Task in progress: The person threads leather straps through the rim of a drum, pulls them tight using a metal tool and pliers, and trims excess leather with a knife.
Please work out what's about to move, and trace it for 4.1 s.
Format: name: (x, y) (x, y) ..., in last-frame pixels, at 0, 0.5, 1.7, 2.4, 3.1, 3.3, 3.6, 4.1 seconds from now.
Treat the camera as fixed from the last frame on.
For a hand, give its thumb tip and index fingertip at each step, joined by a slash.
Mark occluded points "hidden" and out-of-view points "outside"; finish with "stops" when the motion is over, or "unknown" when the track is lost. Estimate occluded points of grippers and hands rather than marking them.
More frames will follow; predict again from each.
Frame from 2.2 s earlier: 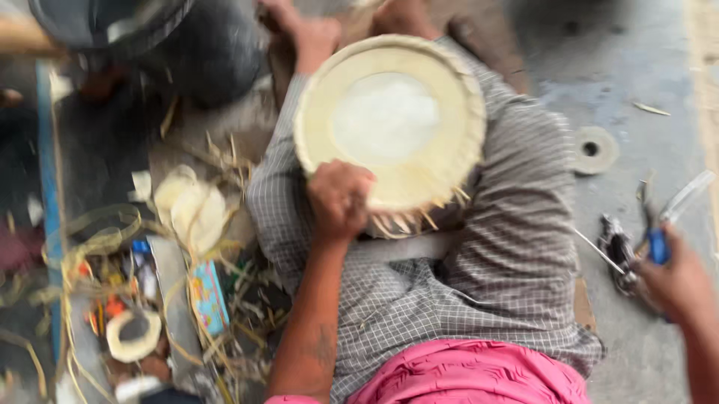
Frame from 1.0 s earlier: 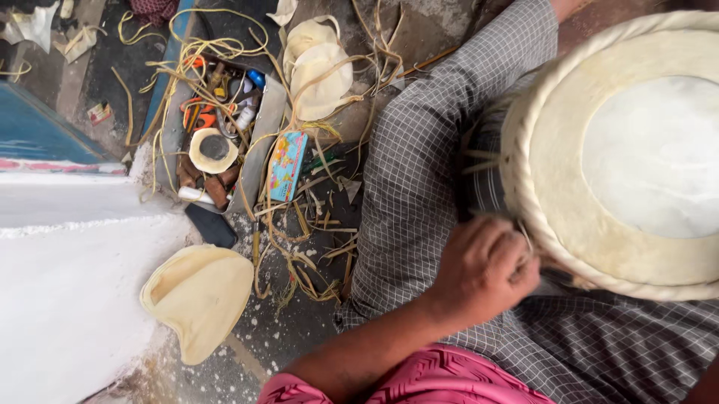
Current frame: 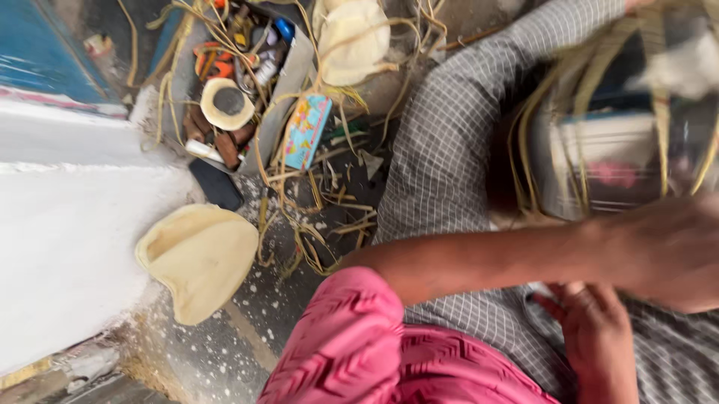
shiny metal drum with leather head and lacing: (629, 129) (610, 158) (625, 181) (625, 181) (637, 175) (636, 174) (643, 176) (620, 180)
small flat wooden stick: hidden hidden hidden (457, 218) hidden hidden hidden (555, 273)
left hand: outside/(715, 268) (670, 306)/(650, 302) (366, 240)/(362, 237) (428, 237)/(439, 227) (612, 291)/(611, 279) (619, 293)/(623, 281) (621, 288)/(626, 279) (575, 298)/(570, 311)
right hand: (576, 285)/(566, 265) (641, 324)/(637, 303) (615, 340)/(613, 301) (693, 355)/(691, 328) (639, 275)/(657, 259) (643, 272)/(659, 254) (641, 284)/(659, 272) (594, 332)/(605, 307)

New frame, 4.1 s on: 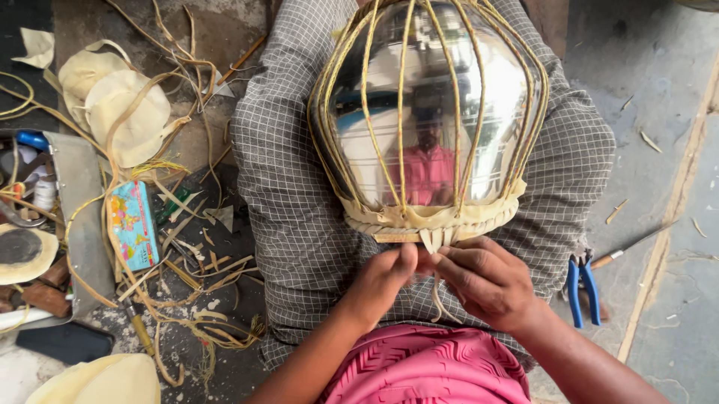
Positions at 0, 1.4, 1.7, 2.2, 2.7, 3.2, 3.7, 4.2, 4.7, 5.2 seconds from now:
shiny metal drum with leather head and lacing: (427, 121) (392, 136) (420, 109) (400, 120) (365, 108) (381, 134) (393, 137) (396, 126) (404, 122) (403, 123)
flat knife with brown handle: (627, 247) (627, 247) (627, 247) (627, 247) (650, 254) (652, 255) (568, 248) (531, 273) (526, 280) (521, 280)
small flat wooden stick: (402, 238) (383, 238) (402, 212) (398, 223) (377, 203) (403, 233) (436, 235) stops
left hand: (422, 252)/(430, 260) (425, 232)/(440, 240) (442, 218)/(454, 238) (450, 232)/(458, 228) (420, 218)/(420, 243) (457, 237)/(451, 245) (499, 236)/(495, 219) stops
right hand: (444, 273)/(434, 254) (459, 241)/(468, 232) (484, 224)/(490, 222) (449, 242)/(467, 246) (607, 248)/(615, 249) (636, 251)/(650, 248) (571, 280)/(587, 238) (520, 319)/(533, 259) (507, 318)/(527, 256) (503, 317)/(524, 255)

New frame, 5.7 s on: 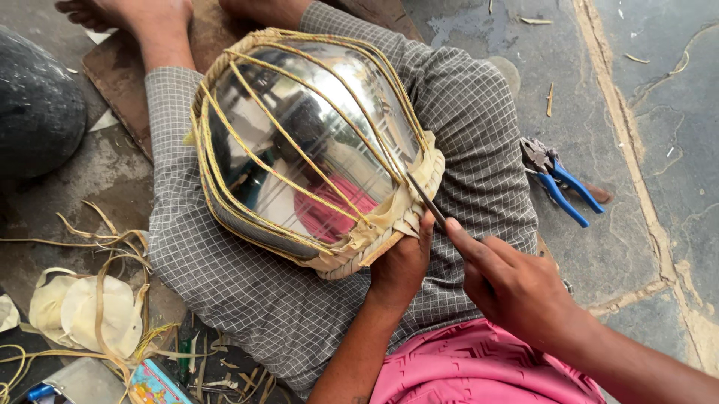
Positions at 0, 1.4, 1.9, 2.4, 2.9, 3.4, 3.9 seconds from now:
shiny metal drum with leather head and lacing: (316, 150) (317, 150) (320, 149) (318, 154) (319, 151) (317, 157) (309, 168)
flat knife with brown handle: (445, 224) (475, 247) (465, 237) (448, 239) (427, 224) (380, 209) (365, 221)
small flat wooden stick: (383, 248) (385, 245) (387, 247) (386, 249) (381, 245) (385, 252) (370, 261)
left hand: (433, 214)/(423, 201) (432, 215)/(423, 203) (431, 217)/(419, 201) (436, 214)/(421, 204) (430, 213)/(417, 203) (430, 238)/(415, 226) (410, 263)/(411, 274)
right hand: (473, 270)/(457, 222) (501, 285)/(470, 234) (493, 272)/(469, 229) (483, 276)/(451, 229) (459, 255)/(435, 219) (417, 244)/(403, 229) (412, 254)/(395, 236)

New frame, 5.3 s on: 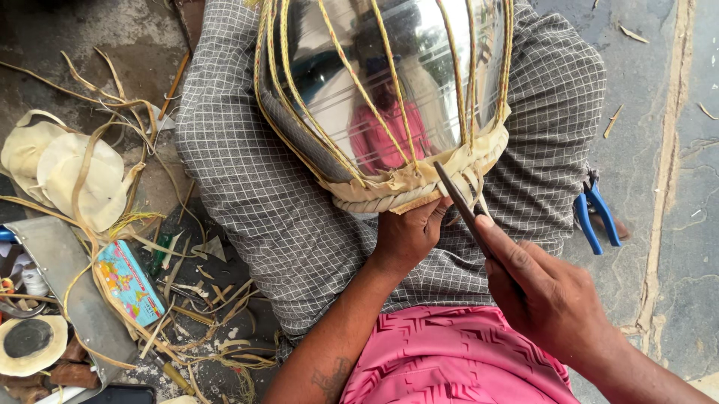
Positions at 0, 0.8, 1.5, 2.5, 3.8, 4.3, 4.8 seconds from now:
shiny metal drum with leather head and lacing: (382, 90) (379, 86) (382, 85) (381, 77) (475, 34) (420, 46) (437, 46)
blue-handled pliers: (592, 206) (592, 206) (592, 206) (592, 206) (602, 203) (620, 163) (620, 163)
flat knife with brown handle: (474, 224) (468, 219) (467, 217) (442, 186) (632, 183) hidden hidden
long metal awl with wooden handle: (607, 226) (607, 226) (607, 226) (607, 226) (607, 226) (569, 186) (534, 222)
small flat wooden stick: (419, 203) (418, 201) (418, 200) (406, 193) outside outside hidden
left hand: (451, 199)/(451, 187) (451, 198)/(451, 183) (450, 197)/(451, 183) (442, 189)/(446, 174) (450, 142)/(437, 119) (443, 169)/(446, 155) (442, 160)/(436, 143)
right hand: (488, 266)/(485, 216) (489, 272)/(480, 216) (494, 280)/(482, 221) (475, 248)/(465, 200) (539, 182)/(543, 176) (554, 216)/(543, 194) (493, 248)/(467, 181)

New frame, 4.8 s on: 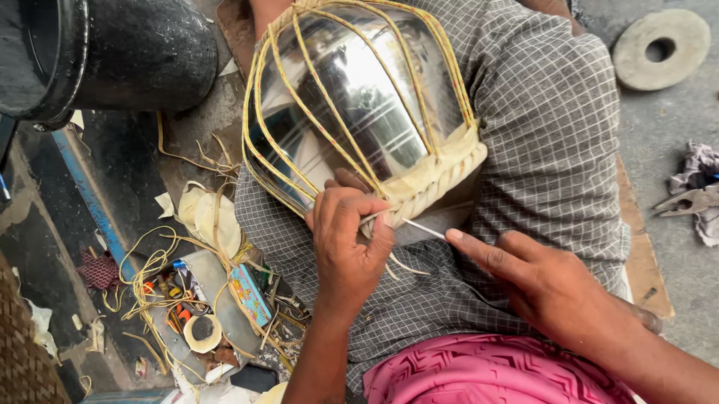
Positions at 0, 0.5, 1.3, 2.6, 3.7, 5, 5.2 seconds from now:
shiny metal drum with leather head and lacing: (362, 116) (359, 110) (366, 110) (360, 110) (355, 121) (308, 126) (291, 128)
long metal awl with wooden handle: (522, 273) (520, 253) (501, 251) (538, 258) (468, 237) (437, 257) (453, 235)
left hand: (391, 218)/(379, 204) (390, 217)/(381, 203) (406, 223)/(396, 212) (394, 222)/(385, 210) (421, 244)/(419, 234) (412, 209)/(403, 201) (370, 208)/(372, 205)
right hand: (502, 291)/(449, 224) (492, 276)/(442, 221) (474, 271)/(427, 223) (498, 273)/(438, 219) (453, 241)/(442, 206) (462, 206)/(462, 178) (477, 236)/(474, 206)

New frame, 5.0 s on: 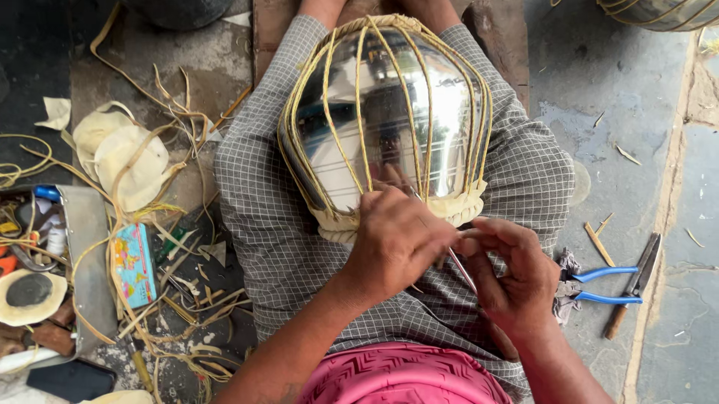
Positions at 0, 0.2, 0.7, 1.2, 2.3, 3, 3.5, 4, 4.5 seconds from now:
long metal awl with wooden handle: (466, 278) (456, 267) (451, 277) (447, 274) (458, 284) (559, 382) (474, 241) (495, 224) (502, 244)
left hand: (448, 233)/(441, 225) (427, 219)/(421, 217) (408, 207)/(396, 209) (413, 205)/(402, 209) (432, 234)/(417, 207) (415, 224)/(411, 222) (426, 233)/(440, 208) (404, 222)/(414, 211) (422, 222)/(414, 215)
right hand: (475, 246)/(488, 224) (460, 275)/(463, 250) (452, 294)/(438, 279) (445, 290)/(439, 268) (435, 193)/(443, 186) (540, 332)/(530, 319) (449, 244)/(433, 249) (452, 253)/(440, 253) (505, 283)/(491, 247)

